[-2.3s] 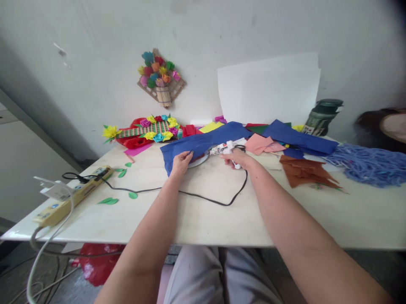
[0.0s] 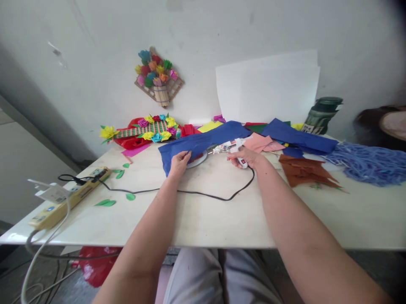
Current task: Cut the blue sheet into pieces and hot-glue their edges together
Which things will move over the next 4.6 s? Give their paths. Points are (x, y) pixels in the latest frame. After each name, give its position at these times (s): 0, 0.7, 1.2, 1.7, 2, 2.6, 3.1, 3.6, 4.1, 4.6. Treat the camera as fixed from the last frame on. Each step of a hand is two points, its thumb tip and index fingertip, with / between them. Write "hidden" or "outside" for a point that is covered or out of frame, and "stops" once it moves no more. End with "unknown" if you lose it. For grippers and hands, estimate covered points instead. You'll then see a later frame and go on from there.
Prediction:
white hot glue gun: (232, 147) (225, 147) (224, 146) (223, 145) (225, 146) (223, 148) (225, 148) (224, 148) (226, 147) (229, 137)
right hand: (226, 155)/(229, 160) (215, 155)/(223, 158) (215, 154)/(223, 158) (214, 152)/(220, 155) (215, 153)/(221, 156) (214, 157)/(224, 161) (216, 156)/(225, 159) (215, 155)/(225, 158) (219, 155)/(225, 160) (220, 139)/(218, 141)

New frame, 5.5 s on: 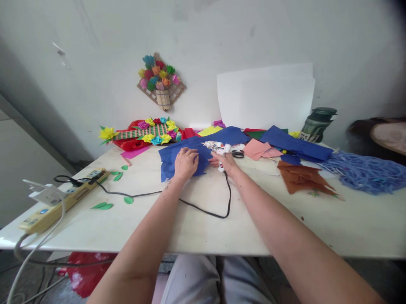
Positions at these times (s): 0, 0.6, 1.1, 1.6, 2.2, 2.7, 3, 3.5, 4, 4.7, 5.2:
white hot glue gun: (219, 149) (221, 148) (222, 148) (222, 148) (218, 154) (213, 161) (212, 162) (211, 164) (221, 160) (215, 165) (220, 165)
left hand: (198, 156)/(201, 155) (206, 160)/(208, 154) (210, 168)/(209, 156) (206, 166)/(209, 164) (208, 167)/(206, 170) (205, 170)/(206, 171) (204, 170)/(204, 172) (202, 166)/(205, 160) (202, 167)/(203, 164) (202, 167)/(204, 158) unknown
right hand: (211, 153)/(211, 152) (214, 152)/(214, 152) (214, 152)/(214, 152) (214, 152)/(214, 153) (221, 160)/(225, 157) (221, 166)/(221, 161) (219, 167)/(219, 162) (220, 165)/(217, 163) (228, 164)/(226, 160) (221, 168)/(219, 164) (227, 169)/(225, 167)

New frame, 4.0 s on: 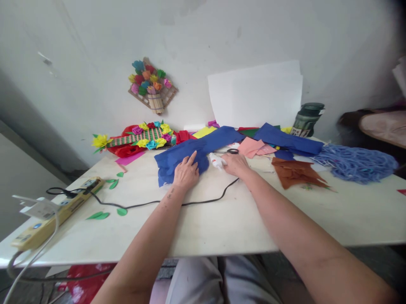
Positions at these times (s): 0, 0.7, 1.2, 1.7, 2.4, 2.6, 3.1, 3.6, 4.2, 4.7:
white hot glue gun: (216, 160) (211, 166) (215, 166) (223, 151) (217, 152) (217, 153) (220, 152) (220, 150) stops
right hand: (223, 164)/(222, 160) (217, 169)/(215, 165) (223, 169)/(220, 167) (218, 158)/(222, 161) (213, 159)/(219, 163) (212, 159)/(219, 163) (213, 155)/(220, 161) (213, 154)/(220, 161) stops

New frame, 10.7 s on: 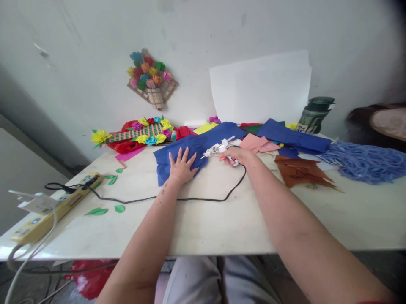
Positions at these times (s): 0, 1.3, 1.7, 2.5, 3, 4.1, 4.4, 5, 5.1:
white hot glue gun: (220, 149) (224, 147) (222, 147) (222, 146) (221, 146) (225, 145) (214, 149) (211, 149) (210, 149)
large blue sheet: hidden (193, 146) (194, 146) hidden hidden (193, 152) (190, 152) stops
right hand: (214, 155)/(222, 160) (215, 151)/(223, 156) (214, 152)/(221, 158) (213, 152)/(221, 156) (213, 152)/(220, 156) (219, 149)/(223, 153) (206, 153)/(207, 155) (203, 155)/(204, 157) (203, 156)/(203, 157)

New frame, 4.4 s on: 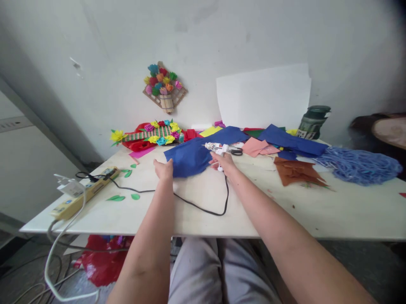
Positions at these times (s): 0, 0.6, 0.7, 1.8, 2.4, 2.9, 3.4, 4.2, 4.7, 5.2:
left hand: (171, 158)/(156, 156) (179, 165)/(166, 160) (179, 164)/(166, 158) (195, 178)/(190, 166) (194, 171)/(200, 165) (199, 171)/(202, 171) (193, 171)/(195, 169) (188, 160)/(185, 162) stops
right hand: (212, 152)/(212, 154) (209, 154)/(209, 156) (208, 155)/(208, 156) (213, 152)/(213, 156) (212, 153)/(212, 155) (211, 153)/(212, 156) (213, 153)/(213, 156) (217, 160)/(217, 167) (218, 162)/(223, 168) (212, 161)/(220, 169)

